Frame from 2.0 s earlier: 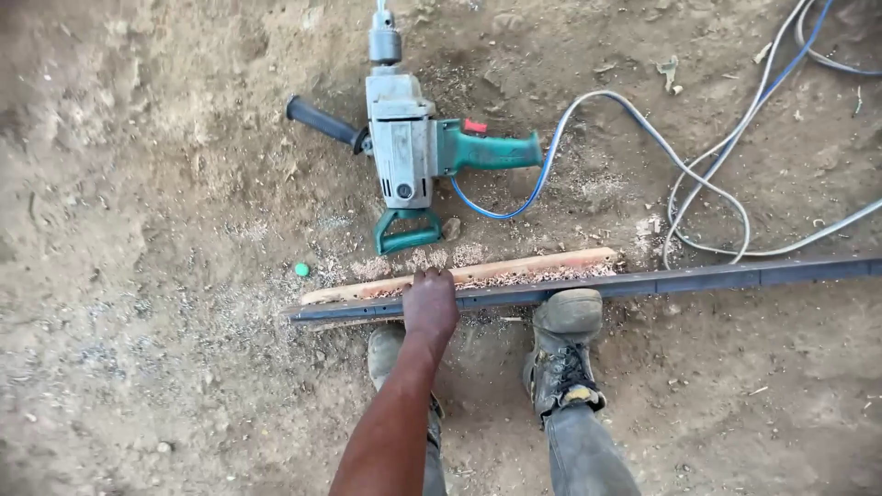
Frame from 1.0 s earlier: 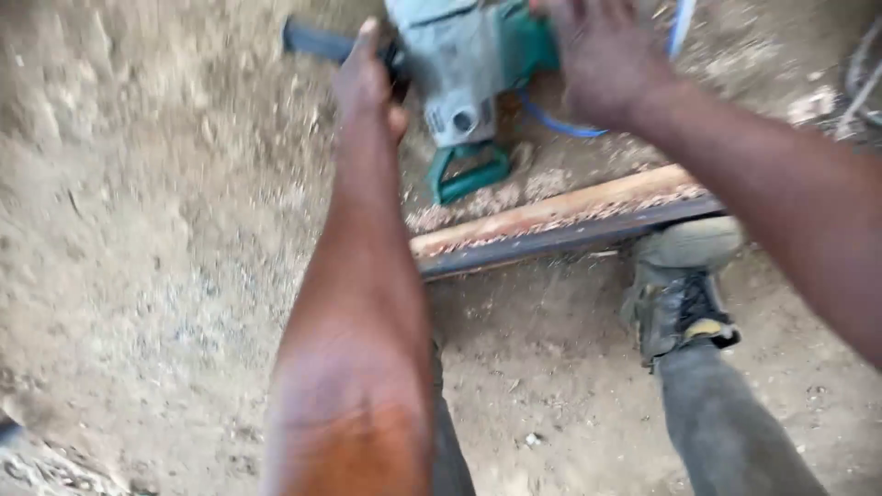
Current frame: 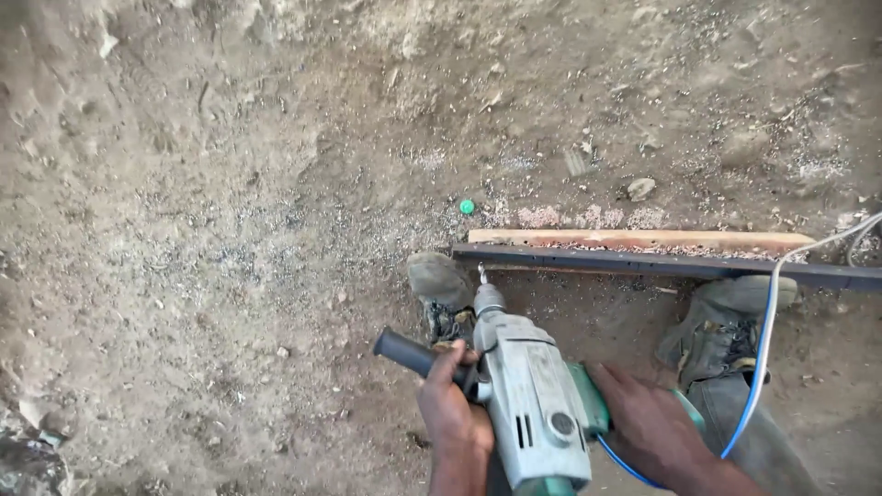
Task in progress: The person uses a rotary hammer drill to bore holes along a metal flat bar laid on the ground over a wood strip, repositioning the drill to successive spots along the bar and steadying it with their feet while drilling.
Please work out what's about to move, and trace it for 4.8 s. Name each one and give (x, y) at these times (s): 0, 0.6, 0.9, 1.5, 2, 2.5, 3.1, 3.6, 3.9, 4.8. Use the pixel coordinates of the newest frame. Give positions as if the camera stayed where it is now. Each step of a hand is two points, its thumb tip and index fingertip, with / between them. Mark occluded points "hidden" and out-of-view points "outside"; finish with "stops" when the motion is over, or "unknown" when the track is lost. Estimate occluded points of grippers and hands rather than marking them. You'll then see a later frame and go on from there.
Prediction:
green and silver corded drill: (535, 395) (473, 354) (471, 341) (481, 320) (477, 312) (460, 324) (462, 314) (465, 313) (468, 320) (453, 302)
left hand: (461, 347)/(454, 356) (423, 311)/(412, 315) (420, 294)/(413, 294) (431, 266)/(426, 267) (422, 251)/(420, 258) (409, 258)/(404, 262) (408, 263)/(409, 262) (408, 260)/(411, 262) (408, 266)/(404, 266) (401, 271)/(399, 272)
right hand: (600, 427)/(584, 368) (554, 377)/(542, 338) (542, 370)/(539, 336) (559, 371)/(533, 341) (538, 369)/(526, 360) (515, 378)/(513, 353) (516, 369)/(519, 354) (524, 372)/(524, 349) (524, 373)/(524, 347) (522, 363)/(519, 354)

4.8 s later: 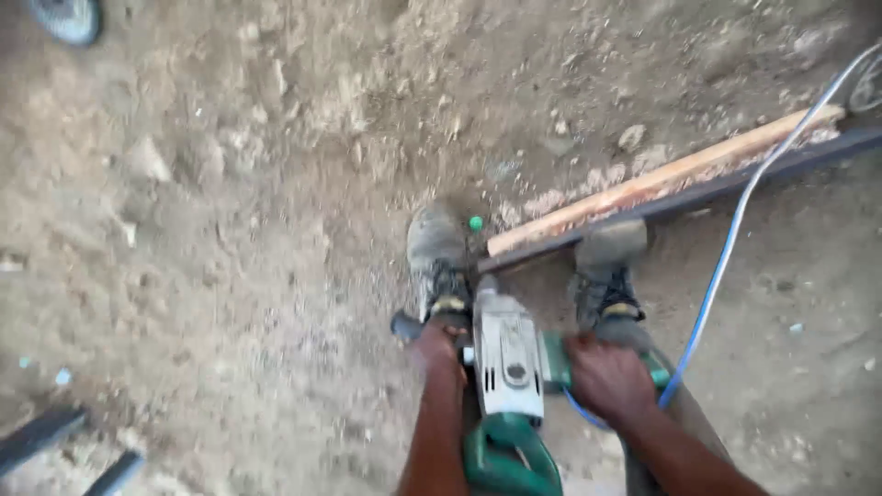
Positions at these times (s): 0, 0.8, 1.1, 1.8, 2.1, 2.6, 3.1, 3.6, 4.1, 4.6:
green and silver corded drill: (507, 358) (549, 401) (591, 377) (595, 380) (606, 378) (615, 360) (612, 357) (591, 351) (609, 362) (608, 372)
left hand: (454, 335)/(453, 339) (483, 356)/(486, 356) (527, 323)/(525, 329) (527, 318)/(526, 322) (532, 323)/(526, 323) (541, 316)/(538, 317) (524, 311)/(527, 315) (521, 322)/(528, 324) (528, 324)/(528, 333) (541, 322)/(548, 325)
right hand: (589, 374)/(583, 363) (615, 422)/(608, 390) (653, 413)/(644, 374) (671, 402)/(656, 365) (682, 391)/(672, 361) (695, 367)/(681, 347) (687, 358)/(669, 332) (690, 354)/(679, 341) (703, 360)/(685, 339) (699, 413)/(672, 358)

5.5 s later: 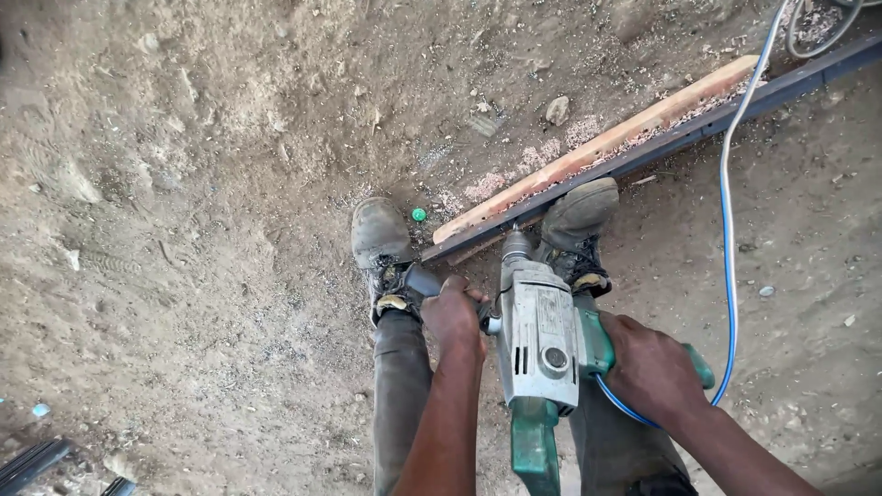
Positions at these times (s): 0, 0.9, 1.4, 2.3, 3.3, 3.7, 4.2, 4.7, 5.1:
green and silver corded drill: (539, 340) (551, 334) (559, 314) (564, 319) (593, 396) (539, 427) (565, 424) (655, 378) (591, 412)
left hand: (465, 284)/(465, 283) (471, 282)/(476, 285) (469, 286)/(477, 285) (479, 293)/(480, 299) (500, 366)/(500, 370) (452, 407)/(453, 404) (464, 396)/(469, 405) (546, 332)/(544, 348) (485, 363)/(491, 376)
right hand: (625, 368)/(601, 325) (638, 336)/(622, 307) (650, 314)/(634, 294) (648, 299)/(637, 283) (686, 396)/(638, 344) (622, 418)/(575, 363) (674, 429)/(621, 383) (778, 395)/(720, 345) (704, 451)/(661, 391)

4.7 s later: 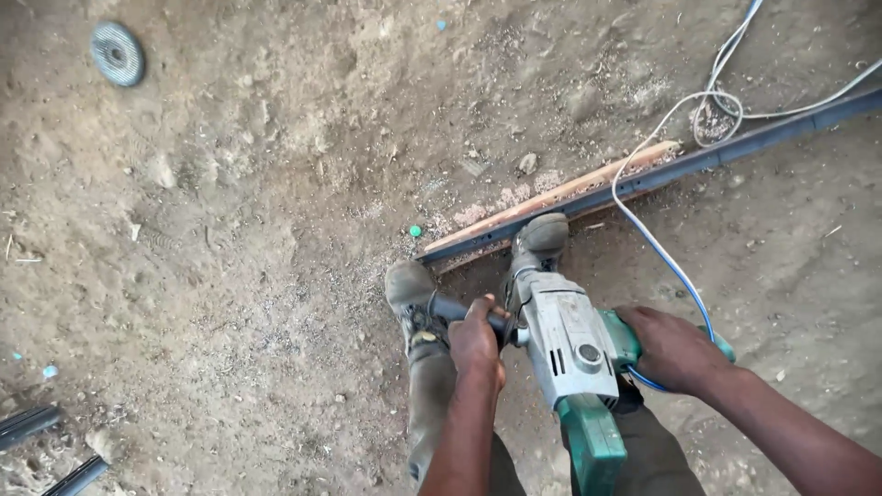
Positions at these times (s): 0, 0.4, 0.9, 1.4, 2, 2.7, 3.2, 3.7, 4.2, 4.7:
green and silver corded drill: (566, 339) (518, 361) (502, 337) (585, 291) (591, 292) (588, 274) (597, 255) (574, 282) (578, 275) (577, 274)
left hand: (492, 296)/(490, 311) (447, 319)/(451, 331) (439, 305)/(443, 316) (525, 251)/(519, 259) (529, 252)/(521, 260) (525, 236)/(527, 246) (529, 216)/(522, 228) (517, 231)/(515, 236) (520, 237)/(517, 237) (522, 239)/(521, 236)
right hand: (648, 355)/(617, 324) (592, 388)/(570, 351) (569, 366)/(559, 344) (655, 321)/(635, 294) (662, 322)/(635, 287) (662, 299)/(643, 279) (663, 274)/(647, 268) (641, 290)/(634, 279) (645, 287)/(633, 277) (649, 288)/(639, 278)

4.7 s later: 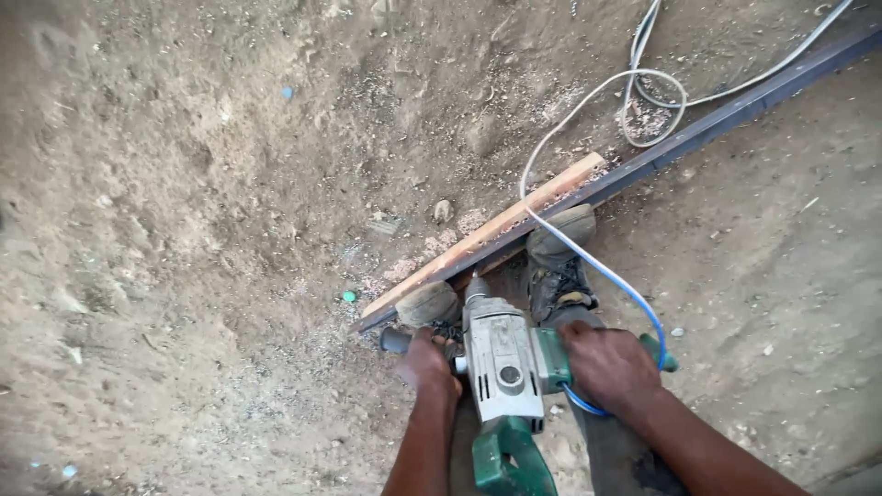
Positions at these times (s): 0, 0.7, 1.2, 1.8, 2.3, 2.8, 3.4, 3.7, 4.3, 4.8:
green and silver corded drill: (502, 362) (500, 361) (491, 348) (517, 388) (522, 369) (516, 354) (509, 348) (507, 355) (508, 345) (509, 344)
left hand: (436, 335)/(434, 334) (431, 335)/(430, 335) (441, 334)/(446, 336) (440, 350)/(436, 352) (452, 331)/(451, 328) (445, 317)/(442, 320) (443, 313)/(445, 309) (439, 319)/(440, 318) (439, 322)/(438, 324) (452, 329)/(442, 336)
right hand: (583, 360)/(573, 347) (578, 352)/(570, 342) (577, 330)/(577, 328) (591, 398)/(587, 378) (597, 379)/(589, 360) (590, 361)/(583, 348) (589, 355)/(580, 342) (587, 353)/(580, 342) (596, 348)/(582, 336) (594, 327)/(589, 323)

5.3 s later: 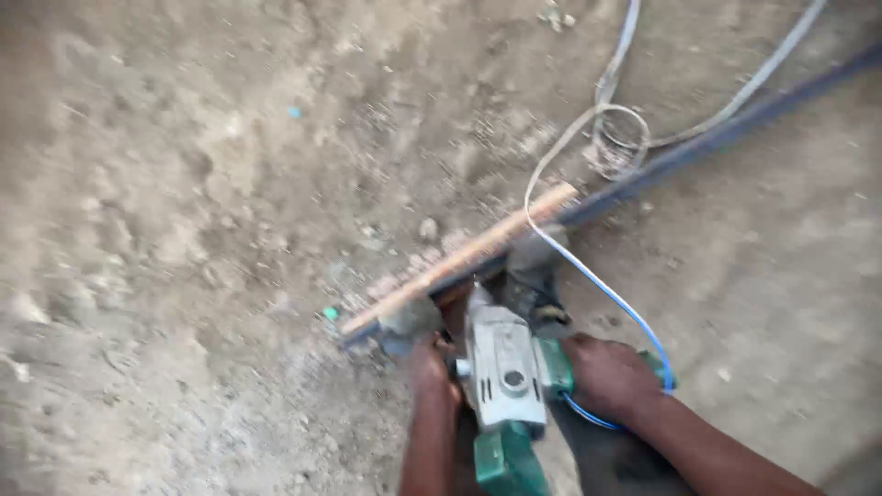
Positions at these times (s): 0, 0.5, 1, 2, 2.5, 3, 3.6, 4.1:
green and silver corded drill: (504, 366) (542, 388) (538, 397) (570, 341) (571, 330) (576, 330) (585, 328) (577, 330)
left hand: (433, 332)/(432, 337) (462, 345)/(461, 347) (454, 338)/(452, 340) (494, 302)/(495, 304) (498, 284)/(493, 284) (499, 289)/(498, 291) (510, 291)/(511, 296) (504, 287)/(510, 292)
right hand: (572, 374)/(566, 357) (626, 407)/(609, 380) (602, 402)/(599, 387) (637, 351)/(628, 335) (630, 343)/(615, 318) (630, 340)/(618, 327) (654, 344)/(623, 322) (642, 359)/(618, 337)

